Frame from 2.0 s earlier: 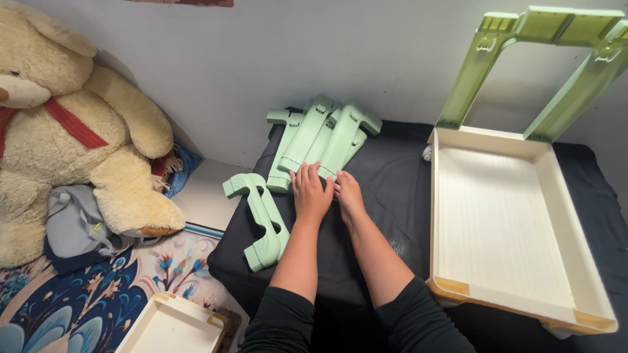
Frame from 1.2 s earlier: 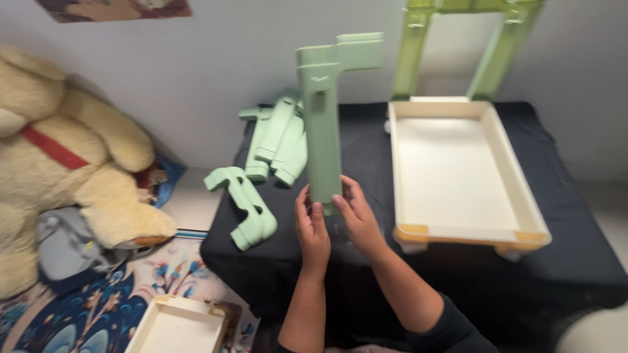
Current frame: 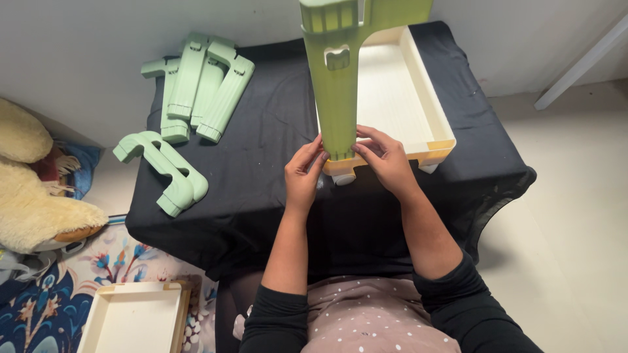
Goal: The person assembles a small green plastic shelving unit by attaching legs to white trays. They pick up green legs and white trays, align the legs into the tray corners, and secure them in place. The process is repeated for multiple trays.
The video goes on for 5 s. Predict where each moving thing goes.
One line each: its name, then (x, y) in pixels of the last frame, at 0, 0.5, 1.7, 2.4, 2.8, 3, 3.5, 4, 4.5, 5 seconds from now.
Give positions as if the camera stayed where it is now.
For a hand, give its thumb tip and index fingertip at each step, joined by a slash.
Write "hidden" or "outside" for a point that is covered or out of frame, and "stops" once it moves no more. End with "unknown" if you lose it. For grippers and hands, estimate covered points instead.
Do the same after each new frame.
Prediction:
green plastic leg: (337, 80) (333, 82) (352, 89) (358, 84) (358, 84) (358, 85) (360, 86) (355, 81) (352, 99) (352, 99)
left hand: (328, 153)/(323, 132) (326, 153)/(322, 132) (334, 154)/(333, 137) (370, 112)/(366, 104) (369, 119)/(364, 109) (368, 122)/(364, 110) (368, 124)/(363, 112) (366, 118)/(352, 101) (231, 129)/(221, 121) (226, 137)/(210, 122)
right hand: (355, 148)/(352, 126) (354, 147)/(352, 126) (365, 151)/(361, 134) (365, 153)/(364, 136) (365, 154)/(366, 132) (372, 131)/(377, 95) (367, 110)/(363, 91) (365, 103)/(374, 77) (227, 131)/(230, 109) (215, 133)/(217, 125)

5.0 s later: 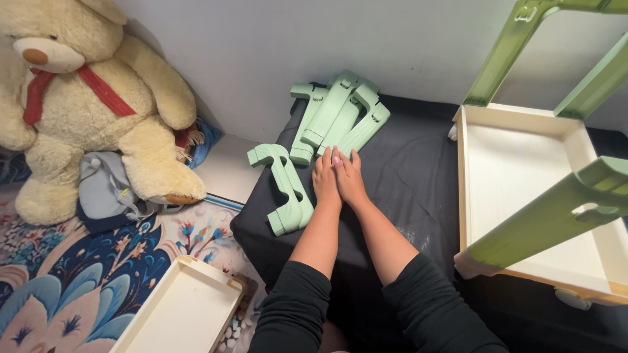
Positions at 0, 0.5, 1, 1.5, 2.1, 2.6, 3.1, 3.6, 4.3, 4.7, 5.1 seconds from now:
green plastic leg: (361, 130) (353, 133) (365, 113) (430, 226) outside outside outside (616, 199) (601, 207) (592, 207) (598, 210)
white wheeled tray with green uprights: (535, 186) (535, 186) (535, 186) (535, 186) (535, 186) (535, 186) (529, 182) (566, 198) stops
left hand: (342, 163)/(334, 145) (344, 163)/(332, 154) (341, 163)/(338, 150) (396, 262)/(390, 238) (569, 303)/(599, 281) (577, 282)/(596, 255) (516, 219)/(525, 212) (539, 234)/(554, 213) (534, 244)/(545, 225) (530, 246)/(544, 227) (601, 211)/(594, 199)
right hand: (335, 157)/(337, 148) (349, 159)/(360, 148) (357, 151)/(365, 132) (425, 266)/(443, 235) (616, 318)/outside outside (600, 244)/outside (591, 245)/(621, 210) (575, 250)/(607, 217) (564, 250)/(593, 219) (562, 252)/(588, 220)

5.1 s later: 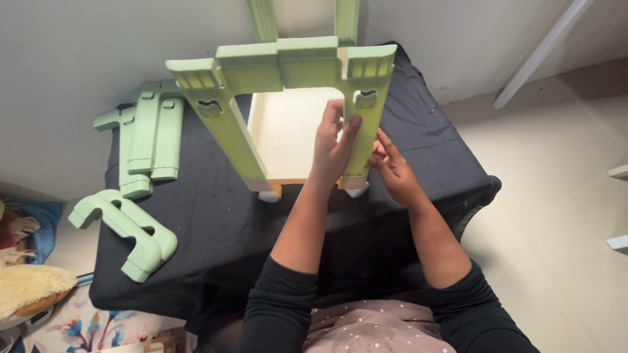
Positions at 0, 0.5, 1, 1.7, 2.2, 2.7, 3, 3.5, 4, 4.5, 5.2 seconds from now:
green plastic leg: (223, 126) (223, 126) (223, 126) (229, 118) (168, 97) (155, 103) (157, 107) (157, 108) (161, 97) (198, 67) (233, 31)
green plastic leg: (365, 118) (373, 124) (377, 123) (365, 133) (248, 140) (234, 148) (240, 149) (246, 152) (216, 166) (203, 110) (233, 67)
white wheeled tray with green uprights: (299, 126) (299, 126) (299, 126) (320, 131) (299, 122) (281, 128) (276, 128) (287, 133) (299, 141) (309, 119) (324, 86)
left hand: (356, 118)/(356, 111) (362, 121)/(366, 119) (367, 120)/(368, 118) (339, 126)/(357, 109) (223, 132)/(249, 130) (259, 155)/(235, 146) (242, 158)/(236, 142) (169, 97)/(190, 82) (261, 207)/(224, 190) (243, 169)/(220, 149) (260, 122)/(244, 109)
right hand: (371, 160)/(373, 126) (379, 163)/(381, 134) (378, 155)/(378, 134) (365, 169)/(367, 159) (280, 201)/(278, 174) (288, 190)/(280, 176) (288, 190)/(281, 177) (292, 192)/(286, 181) (277, 208)/(276, 190) (344, 165)/(353, 132) (373, 133)/(373, 100)

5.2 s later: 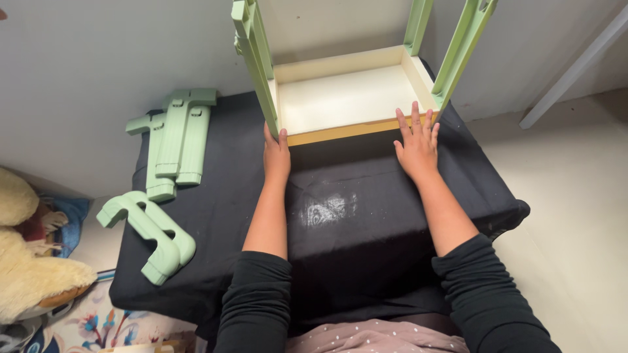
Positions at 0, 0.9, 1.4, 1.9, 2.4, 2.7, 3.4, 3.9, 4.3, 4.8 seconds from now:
green plastic leg: (260, 41) (274, 34) (283, 43) stops
green plastic leg: (259, 76) (278, 64) (293, 72) stops
white wheeled tray with green uprights: (348, 96) (360, 84) (372, 83) stops
pair of green curved handles: (155, 232) (155, 232) (155, 232) (155, 232) (155, 232) (155, 234) (172, 218) (368, 182) (470, 155) (472, 157)
left hand: (283, 131)/(267, 118) (297, 133)/(285, 119) (321, 141)/(294, 115) (309, 139)/(301, 114) (215, 232)/(202, 218) (197, 252)/(151, 245) (225, 259)/(191, 249) (381, 259)/(368, 223) (487, 215)/(477, 179) (468, 215)/(458, 175)
right hand: (397, 144)/(398, 111) (423, 124)/(427, 100) (410, 129)/(421, 100) (407, 127)/(418, 100) (363, 152)/(362, 130) (212, 244)/(205, 212) (192, 239)/(198, 218) (376, 217)/(387, 194) (485, 178)/(492, 169) (477, 184)/(488, 170)

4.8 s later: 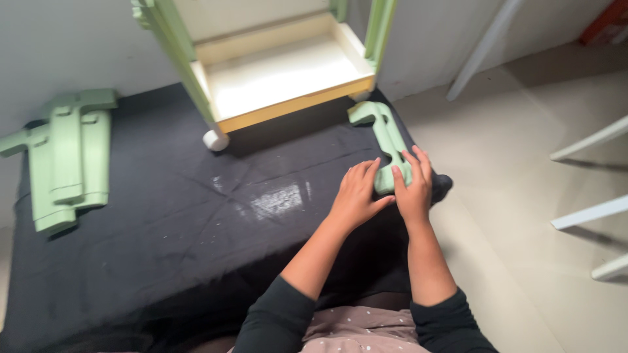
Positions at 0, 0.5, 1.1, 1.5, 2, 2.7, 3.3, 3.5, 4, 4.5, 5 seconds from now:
bunch of green plastic legs: (69, 157) (69, 157) (69, 157) (89, 163) (80, 165) (160, 219) (347, 172) (352, 159) (357, 157) (340, 162) (340, 162)
left hand: (387, 198)/(375, 161) (149, 194)/(135, 182) (71, 189)/(35, 190) (90, 181)/(66, 188) (99, 181)/(67, 182) (207, 269)/(147, 251) (367, 220)/(334, 182) (375, 201)/(329, 173) (357, 185)/(329, 160) outside/(327, 306) outside
right hand: (393, 168)/(401, 154) (180, 220)/(175, 191) (101, 170)/(129, 152) (96, 156)/(128, 157) (92, 168)/(123, 152) (199, 245)/(211, 205) (368, 192)/(376, 172) (373, 176)/(380, 161) (376, 169)/(389, 151) (280, 247)/(274, 233) (205, 280)/(197, 271)

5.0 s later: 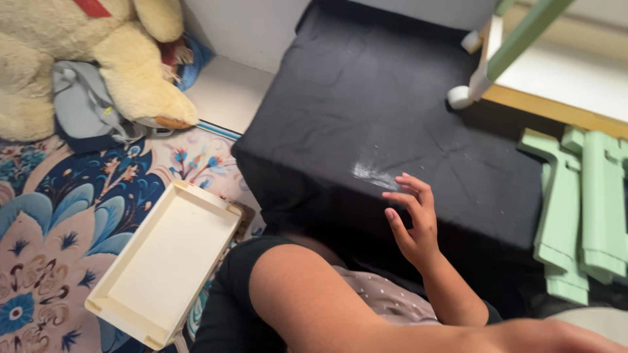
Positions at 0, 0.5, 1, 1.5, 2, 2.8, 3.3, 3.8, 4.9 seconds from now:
white tray with yellow corners: (165, 265) (165, 265) (165, 265) (173, 275) (147, 232) (320, 129) (330, 110) (383, 106) (401, 113)
left hand: outside/(537, 334) (305, 256)/(309, 240) (143, 321)/(116, 319) (154, 345)/(115, 347) (117, 327)/(69, 331) (274, 185)/(231, 168) (322, 183)/(284, 170) (370, 194)/(376, 175) (532, 214)/(542, 203)
right hand: (388, 208)/(387, 196) (273, 214)/(268, 205) (212, 229)/(188, 214) (235, 222)/(217, 220) (253, 178)/(235, 157) (380, 137)/(378, 123) (333, 203)/(327, 176) (425, 182)/(421, 165) (589, 224)/(603, 213)

